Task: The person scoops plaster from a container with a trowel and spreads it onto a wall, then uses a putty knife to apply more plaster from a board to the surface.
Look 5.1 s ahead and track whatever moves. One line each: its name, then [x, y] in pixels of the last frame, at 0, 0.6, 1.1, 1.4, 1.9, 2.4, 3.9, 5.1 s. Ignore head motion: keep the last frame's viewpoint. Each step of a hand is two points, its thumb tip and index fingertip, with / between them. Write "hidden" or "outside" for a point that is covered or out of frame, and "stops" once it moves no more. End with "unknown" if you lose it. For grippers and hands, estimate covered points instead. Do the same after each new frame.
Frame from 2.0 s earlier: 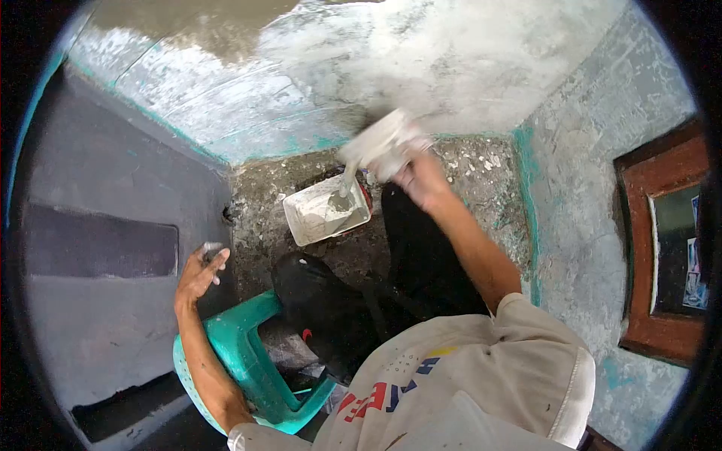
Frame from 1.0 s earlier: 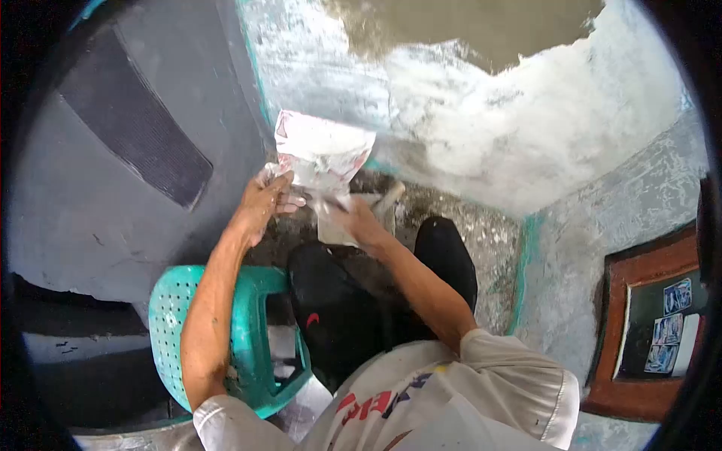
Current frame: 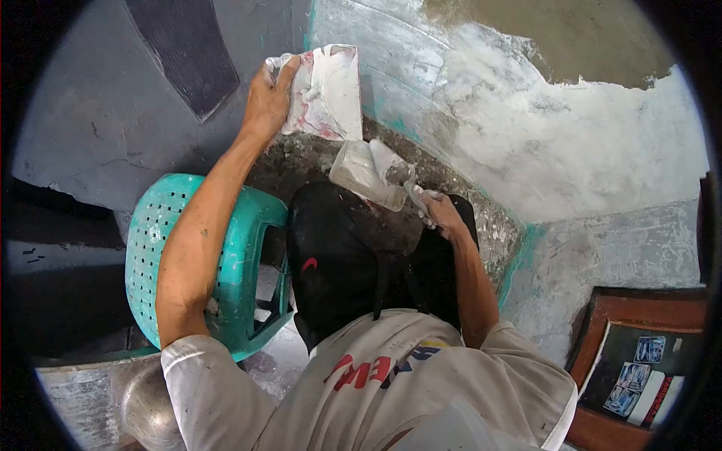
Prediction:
white and red plaster-smeared sheet: [322, 92] [325, 98] [329, 107] [322, 93] [334, 94] [338, 107] [338, 109] [357, 124]
metal trowel with wooden handle: [396, 171] [424, 138] [390, 133] [433, 150] [379, 148] [392, 78] [408, 137] [456, 87]
left hand: [295, 61]/[293, 70] [296, 62]/[297, 74] [307, 65]/[311, 75] [289, 62]/[290, 71] [299, 60]/[305, 68] [313, 62]/[317, 69] [311, 61]/[323, 65] [333, 81]/[335, 76]
right hand: [418, 197]/[418, 203] [419, 192]/[417, 187] [402, 177]/[410, 158] [435, 199]/[446, 181] [412, 186]/[414, 164] [412, 136]/[421, 111] [444, 181]/[432, 177] [468, 135]/[484, 118]

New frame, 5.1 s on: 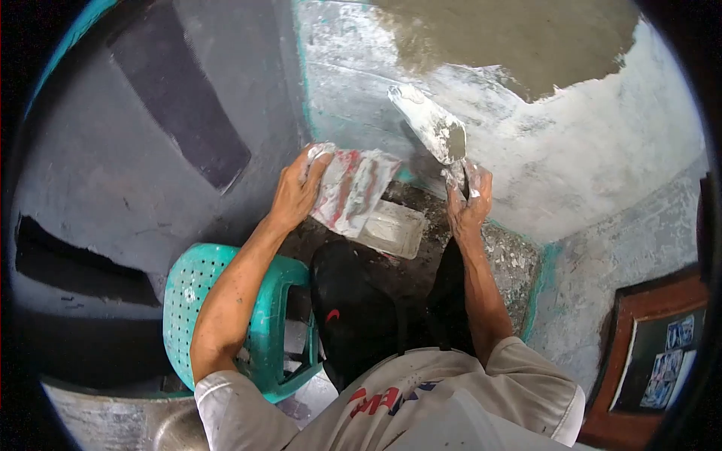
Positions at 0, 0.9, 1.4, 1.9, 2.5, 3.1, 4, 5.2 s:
white and red plaster-smeared sheet: [353, 191] [341, 181] [337, 180] [339, 180] [337, 179] [336, 178] [332, 155] [398, 164]
metal trowel with wooden handle: [441, 133] [519, 113] [534, 134] [508, 110] [497, 117] [509, 105] [451, 188] [395, 227]
right hand: [457, 179]/[466, 160] [512, 156]/[514, 149] [523, 164]/[519, 164] [504, 141]/[501, 144] [493, 151]/[497, 152] [504, 142]/[514, 139] [477, 215]/[483, 217] [422, 188]/[406, 181]

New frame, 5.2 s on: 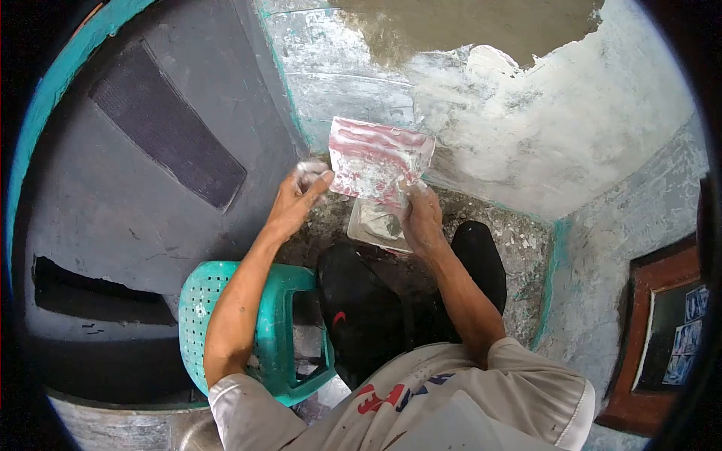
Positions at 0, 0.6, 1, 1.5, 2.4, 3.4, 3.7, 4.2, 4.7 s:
white and red plaster-smeared sheet: [379, 160] [420, 133] [497, 79] [455, 78] [472, 108] [512, 82] [483, 112] [432, 108] [424, 76]
left hand: [331, 176]/[327, 173] [346, 199]/[350, 199] [336, 208]/[330, 205] [334, 205]/[326, 204] [329, 205]/[323, 206] [334, 207]/[326, 206] [324, 206]/[319, 204] stops
right hand: [406, 181]/[390, 176] [419, 157]/[420, 152] [485, 108]/[501, 85] [439, 98]/[452, 73] [475, 130]/[482, 111] [495, 107]/[502, 92] [484, 136]/[493, 121] [435, 127]/[441, 111] [416, 97]/[422, 82]

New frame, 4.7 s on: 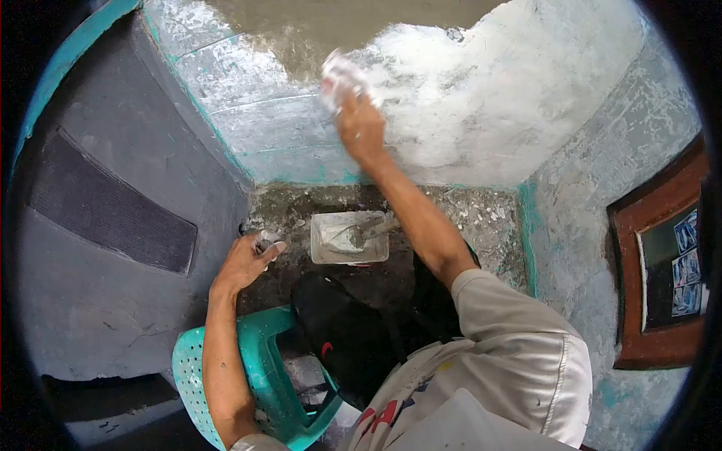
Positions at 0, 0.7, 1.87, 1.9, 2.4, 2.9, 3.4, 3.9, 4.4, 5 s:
white and red plaster-smeared sheet: [345, 82] [316, 146] [471, 54] [463, 53] [514, 74] [447, 76] [396, 78] [434, 76] [496, 63] [509, 71]
right hand: [342, 106]/[344, 89] [322, 163]/[321, 143] [461, 83]/[464, 61] [455, 83]/[457, 62] [501, 93]/[515, 78] [443, 100]/[457, 81] [405, 100]/[409, 83] [442, 102]/[447, 81] [496, 89]/[494, 70] [515, 101]/[508, 79]

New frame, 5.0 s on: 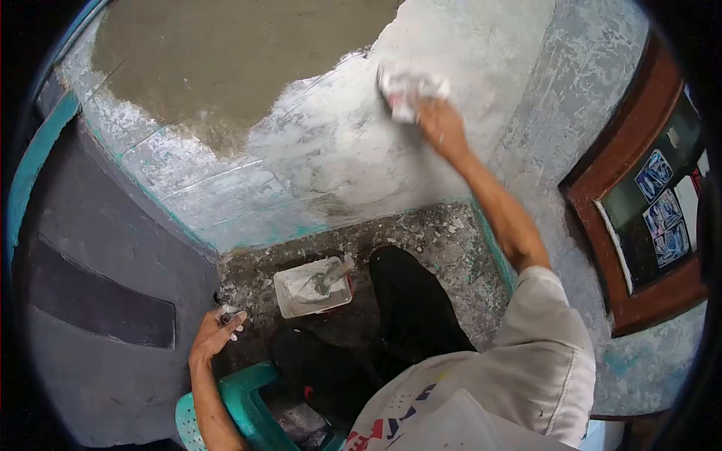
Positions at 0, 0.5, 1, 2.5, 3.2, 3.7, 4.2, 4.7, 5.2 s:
white and red plaster-smeared sheet: [411, 91] [425, 37] [392, 81] [297, 110] [301, 114] [363, 86] [437, 129] [363, 146] [410, 81]
right hand: [425, 118]/[411, 100] [435, 68]/[427, 45] [402, 107]/[400, 84] [312, 135]/[291, 118] [331, 132]/[308, 124] [391, 105]/[365, 90] [456, 153]/[449, 131] [367, 174]/[363, 157] [408, 105]/[413, 88]

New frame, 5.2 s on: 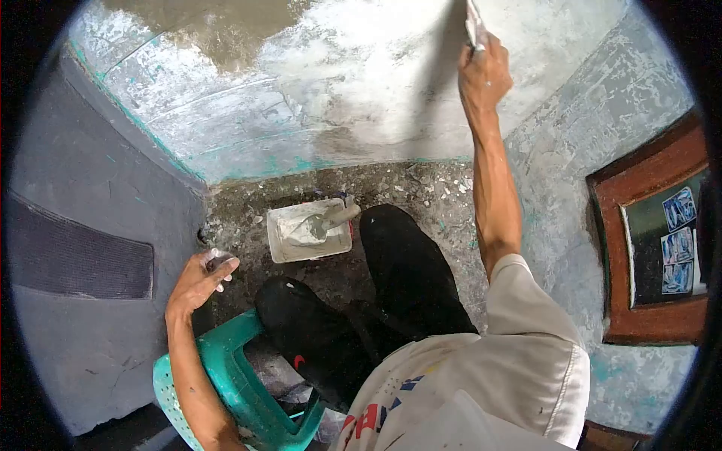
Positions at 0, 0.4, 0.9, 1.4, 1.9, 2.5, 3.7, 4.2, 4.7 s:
white and red plaster-smeared sheet: [475, 23] [332, 161] [254, 192] [217, 216] [232, 228] [217, 248] [206, 253] [198, 252] [196, 247]
metal trowel with wooden handle: [316, 227] [316, 227] [316, 227] [316, 227] [322, 236] [325, 242] [323, 227] [306, 238] [305, 236]
left hand: [237, 262]/[230, 265] [235, 263]/[225, 268] [253, 252]/[259, 246] [194, 229]/[200, 234] [209, 240]/[209, 239] [190, 236]/[186, 239] [180, 233]/[171, 232] [172, 233]/[156, 232] [169, 231]/[156, 230]
right hand: [466, 47]/[478, 32] [338, 169]/[339, 160] [266, 228]/[264, 221] [343, 212]/[336, 189] [344, 234]/[343, 225] [334, 256]/[339, 242] [338, 244]/[342, 229] [336, 253]/[342, 236] [339, 250]/[346, 234]

